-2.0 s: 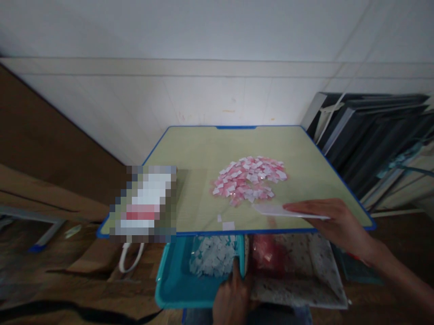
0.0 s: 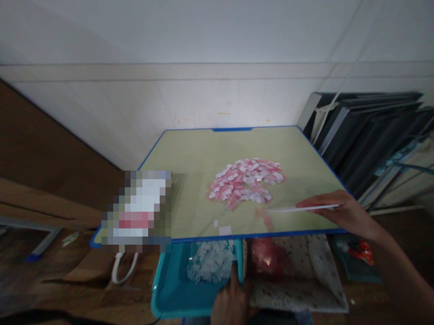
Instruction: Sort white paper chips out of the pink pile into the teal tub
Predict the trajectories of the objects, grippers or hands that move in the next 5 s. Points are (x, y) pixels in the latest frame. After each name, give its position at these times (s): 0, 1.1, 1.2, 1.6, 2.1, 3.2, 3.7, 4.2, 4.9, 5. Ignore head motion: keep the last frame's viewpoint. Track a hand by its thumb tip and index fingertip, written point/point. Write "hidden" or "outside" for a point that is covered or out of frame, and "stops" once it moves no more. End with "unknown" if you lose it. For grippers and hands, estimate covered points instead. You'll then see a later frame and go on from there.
white plastic scraper card: (302, 209) (301, 204) (297, 206) (278, 213) (297, 207) (293, 203) (289, 196) (294, 203) (289, 189) (285, 190)
right hand: (311, 210)/(301, 209) (309, 208)/(299, 205) (306, 209)/(295, 207) (291, 214)/(275, 212) (304, 213)/(295, 211) (298, 204)/(288, 203) (293, 196)/(284, 197) (295, 201)/(287, 203) (294, 193)/(286, 195) (292, 193)/(285, 195)

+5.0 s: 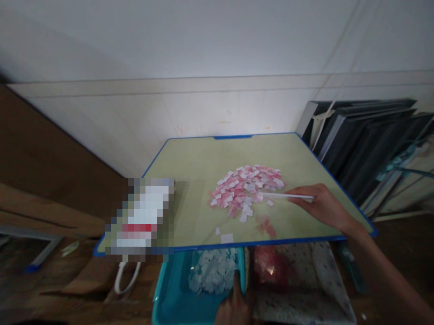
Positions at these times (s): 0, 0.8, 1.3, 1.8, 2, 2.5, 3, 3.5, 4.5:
white plastic scraper card: (286, 196) (293, 210) (281, 201) (300, 207) (301, 209) (298, 203) (296, 215) (294, 216) (289, 232)
right hand: (293, 199)/(286, 202) (297, 211)/(289, 213) (291, 204)/(281, 205) (301, 208)/(293, 207) (308, 211)/(301, 212) (305, 207)/(305, 211) (303, 219)/(296, 220) (300, 219)/(290, 218) (305, 228)/(291, 230)

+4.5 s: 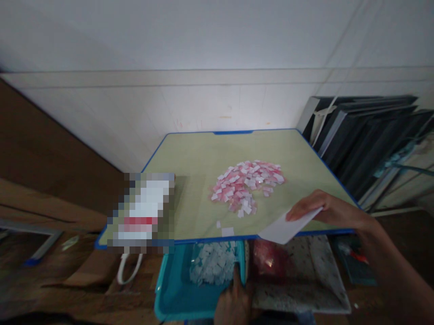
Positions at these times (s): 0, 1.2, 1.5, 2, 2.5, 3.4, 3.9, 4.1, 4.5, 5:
white plastic scraper card: (288, 226) (290, 214) (294, 221) (308, 222) (276, 213) (246, 230) (241, 237) (256, 230) (273, 219) (261, 231)
large white square paper chip: (228, 231) (228, 231) (228, 231) (228, 231) (228, 231) (219, 242) hidden hidden hidden hidden
left hand: (257, 315)/(252, 282) (259, 314)/(253, 275) (260, 315)/(252, 272) (258, 316)/(253, 277) (259, 316)/(253, 279) (259, 311)/(253, 283) stops
right hand: (304, 221)/(290, 224) (298, 215)/(304, 216) (304, 225)/(306, 228) (317, 227)/(317, 225) (284, 217)/(279, 214) (253, 230)/(247, 231) (249, 244)/(236, 241) (262, 235)/(251, 233) (277, 227)/(271, 223) (268, 235)/(257, 232)

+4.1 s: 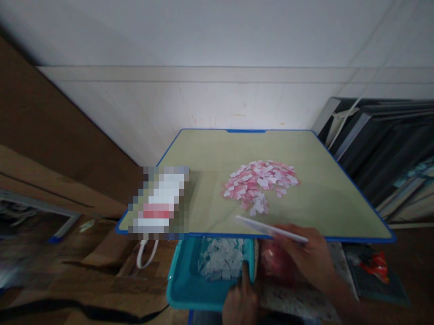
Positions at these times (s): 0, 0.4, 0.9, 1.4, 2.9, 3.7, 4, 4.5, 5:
white plastic scraper card: (271, 229) (287, 220) (274, 231) (275, 223) (280, 218) (270, 234) (292, 227) (267, 239) (264, 237)
left hand: (262, 311)/(257, 285) (264, 314)/(259, 284) (265, 313)/(258, 283) (265, 313)/(259, 281) (264, 311)/(260, 280) (264, 308)/(261, 276) (264, 313)/(259, 287) (263, 311)/(260, 278) (264, 311)/(259, 282)
right hand: (277, 235)/(265, 232) (292, 228)/(284, 224) (282, 235)/(271, 231) (283, 230)/(274, 227) (287, 223)/(280, 222) (281, 239)/(269, 235) (295, 232)/(286, 228) (276, 244)/(264, 241) (272, 242)/(262, 238)

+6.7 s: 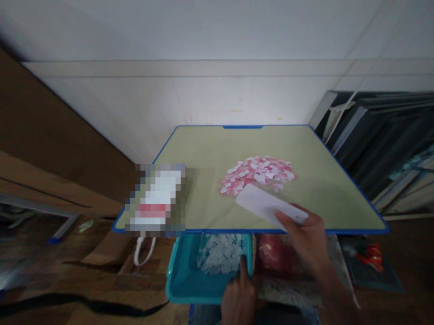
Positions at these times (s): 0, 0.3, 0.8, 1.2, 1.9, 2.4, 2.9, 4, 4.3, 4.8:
white plastic scraper card: (270, 207) (233, 227) (262, 219) (311, 211) (297, 186) (283, 184) (273, 186) (286, 195) (286, 207) (282, 213)
left hand: (262, 303)/(258, 269) (259, 302)/(257, 265) (257, 301)/(257, 272) (258, 302)/(256, 278) (259, 304)/(256, 272) (259, 305)/(257, 273) (261, 307)/(256, 272) (259, 304)/(256, 277) (261, 306)/(256, 276) (262, 305)/(257, 272)
right hand: (280, 213)/(272, 209) (247, 235)/(232, 230) (275, 231)/(260, 221) (319, 217)/(306, 211) (301, 192)/(290, 188) (290, 188)/(283, 185) (280, 185)/(272, 184) (290, 199)/(280, 197) (292, 211)/(281, 207) (287, 216)/(274, 213)

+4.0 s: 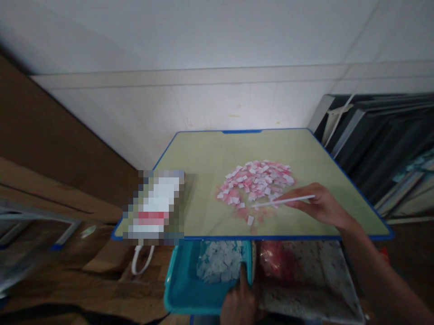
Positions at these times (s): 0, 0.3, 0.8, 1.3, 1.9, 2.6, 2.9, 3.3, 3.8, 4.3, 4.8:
white plastic scraper card: (284, 200) (285, 213) (281, 219) (280, 197) (274, 207) (274, 198) (246, 232) (266, 232) (303, 229) (291, 250) (262, 254)
left hand: (260, 314)/(257, 285) (263, 316)/(257, 285) (263, 315)/(258, 280) (262, 315)/(257, 282) (262, 311)/(258, 281) (263, 314)/(257, 282) (262, 312)/(258, 276) (262, 314)/(257, 277) (261, 314)/(258, 279) (263, 315)/(258, 277) (261, 312)/(258, 287)
right hand: (288, 205)/(278, 202) (291, 217)/(280, 213) (286, 223)/(272, 219) (287, 205)/(277, 201) (283, 210)/(272, 207) (279, 205)/(268, 201) (258, 242)/(244, 241) (277, 243)/(260, 240) (321, 237)/(295, 237) (308, 262)/(287, 260) (275, 270)/(261, 266)

